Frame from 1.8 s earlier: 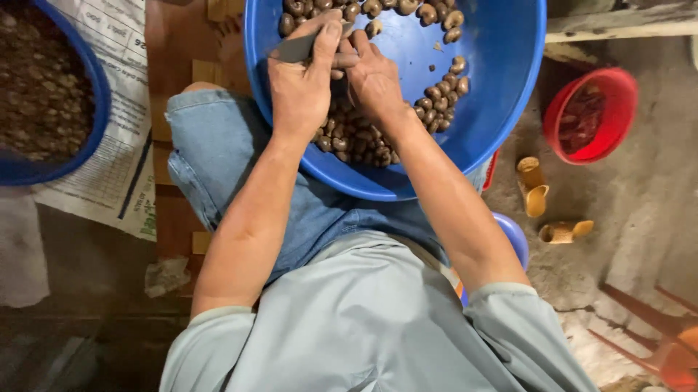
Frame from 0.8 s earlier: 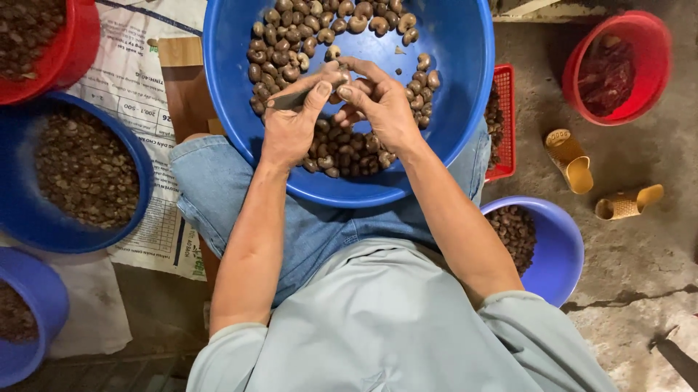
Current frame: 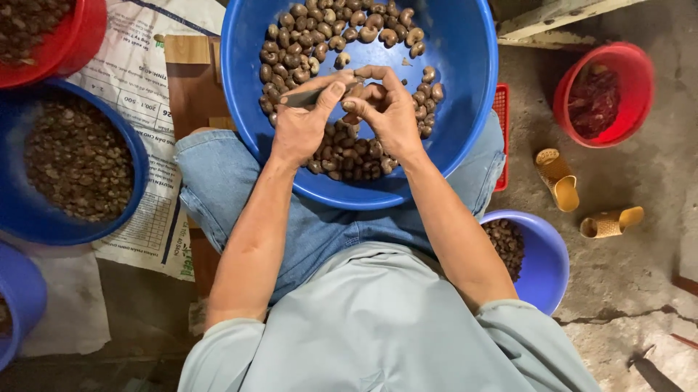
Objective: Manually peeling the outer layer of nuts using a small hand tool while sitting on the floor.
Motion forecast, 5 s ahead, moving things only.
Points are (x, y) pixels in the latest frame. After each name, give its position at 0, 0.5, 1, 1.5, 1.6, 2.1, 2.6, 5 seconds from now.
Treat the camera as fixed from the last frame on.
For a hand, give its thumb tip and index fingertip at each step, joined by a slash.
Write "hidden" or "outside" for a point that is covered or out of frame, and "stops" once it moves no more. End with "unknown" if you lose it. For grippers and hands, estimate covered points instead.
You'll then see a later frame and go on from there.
right hand: (346, 104)/(356, 73) (346, 105)/(358, 76) (349, 101)/(361, 76) (354, 102)/(359, 86) (353, 101)/(360, 84) (365, 93)/(372, 75) (514, 197)/(520, 198) unknown

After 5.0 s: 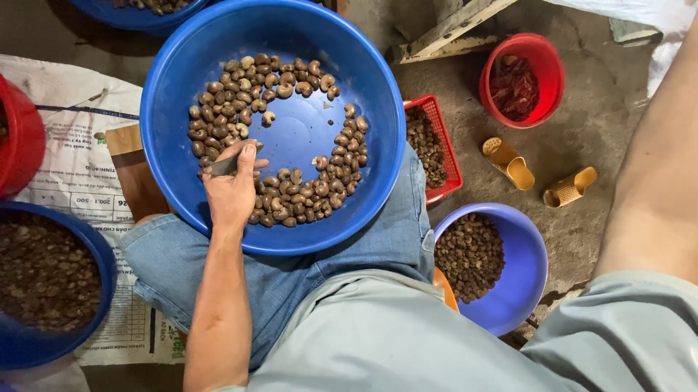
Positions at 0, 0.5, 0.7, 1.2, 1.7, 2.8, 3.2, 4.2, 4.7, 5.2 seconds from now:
small dark peeling knife: (229, 164) (229, 165) (227, 166) (210, 159) (189, 168) (245, 175) (240, 174) stops
brown cashew nut: hidden hidden hidden hidden hidden (287, 145) (284, 152) stops
left hand: (247, 146)/(256, 141) (248, 148)/(256, 142) (245, 147)/(253, 141) (224, 141)/(235, 131) (198, 148)/(205, 133) (271, 162)/(277, 149) (267, 162)/(278, 151) (261, 159)/(272, 152) stops

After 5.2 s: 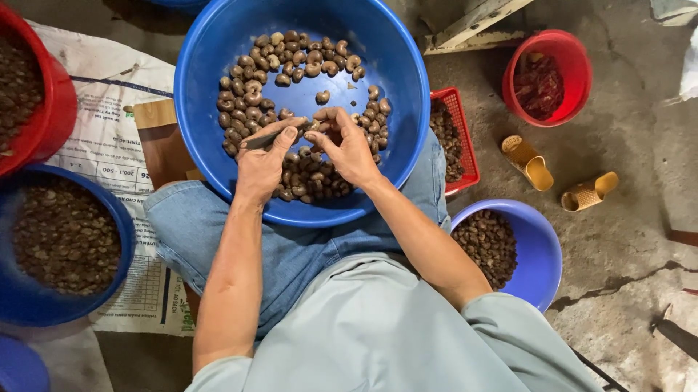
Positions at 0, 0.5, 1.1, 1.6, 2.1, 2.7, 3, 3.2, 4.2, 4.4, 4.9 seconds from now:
small dark peeling knife: (266, 139) (268, 139) (271, 138) (276, 139) (276, 139) (270, 140) (266, 141) (264, 140) (234, 132) (225, 133) (214, 134)
left hand: (292, 128)/(300, 121) (296, 127)/(302, 122) (296, 126)/(301, 120) (298, 128)/(304, 123) (301, 131)/(306, 127) (294, 126)/(303, 120) (292, 126)/(301, 119) (291, 125)/(299, 117) (251, 113)/(261, 103) (242, 117)/(249, 102) (226, 116)/(229, 99)
right hand: (314, 133)/(317, 116) (310, 133)/(315, 114) (311, 135)/(315, 115) (315, 136)/(317, 115) (313, 141)/(319, 121) (313, 133)/(310, 121) (316, 134)/(310, 118) (317, 132)/(311, 117) (482, 142)/(489, 135) (488, 208)/(493, 209) (484, 133)/(491, 119)

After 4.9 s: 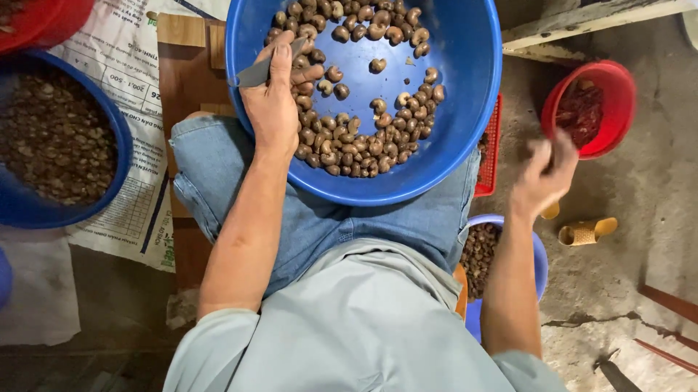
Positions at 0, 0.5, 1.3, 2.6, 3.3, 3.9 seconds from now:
small dark peeling knife: (263, 70) (269, 66) (307, 79) (342, 57) (341, 37) (300, 83)
brown cashew nut: hidden hidden (346, 64) (371, 66) (359, 70) (346, 75)
left hand: (283, 53)/(288, 34) (291, 49)/(294, 35) (337, 66)/(342, 57) (364, 60)/(369, 57) (361, 41)/(366, 37) (339, 75)/(345, 68)
right hand: (539, 147)/(552, 134) (311, 87)/(303, 78) (355, 66)/(345, 54) (364, 75)/(355, 73) (386, 66)/(370, 56) (343, 86)/(350, 63)

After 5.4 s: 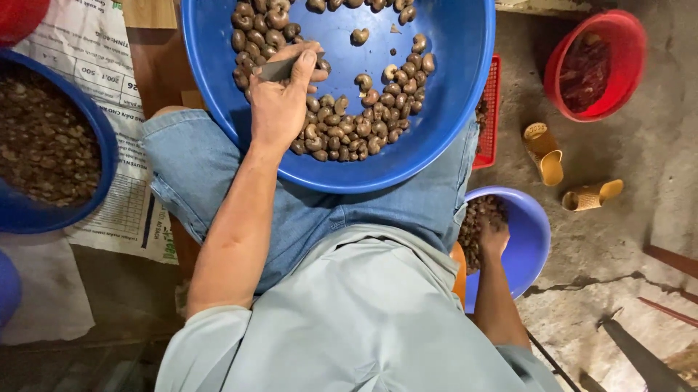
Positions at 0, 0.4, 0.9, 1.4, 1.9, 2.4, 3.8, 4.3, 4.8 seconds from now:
small dark peeling knife: (280, 70) (287, 70) (285, 70) (291, 74) (295, 79) (294, 79) (282, 76) (293, 80) (288, 77)
left hand: (314, 56)/(318, 46) (317, 60)/(321, 52) (310, 61)/(314, 51) (316, 58)/(325, 47) (325, 65)/(335, 53) (326, 65)/(334, 57) (321, 67)/(330, 53) (331, 70)/(337, 61) (326, 69)/(330, 61)
right hand: (481, 213)/(490, 219) (484, 122)/(499, 108) (350, 123)/(330, 103) (351, 57)/(350, 46) (344, 69)/(342, 44) (340, 71)/(339, 45) (343, 75)/(342, 40) (335, 77)/(343, 42) (339, 80)/(341, 49)

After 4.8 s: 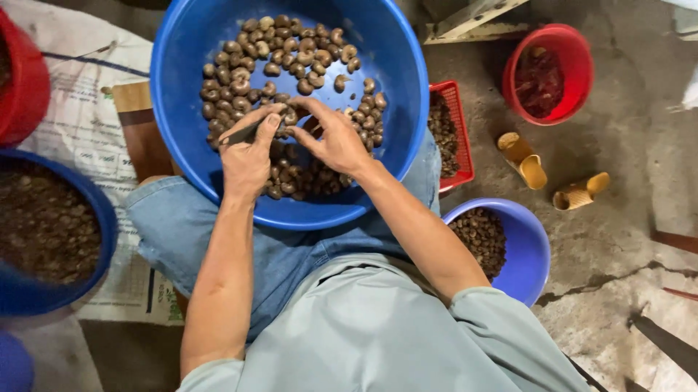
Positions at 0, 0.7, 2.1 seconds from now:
right hand: (294, 126)/(290, 101) (288, 124)/(287, 97) (323, 118)/(316, 91)

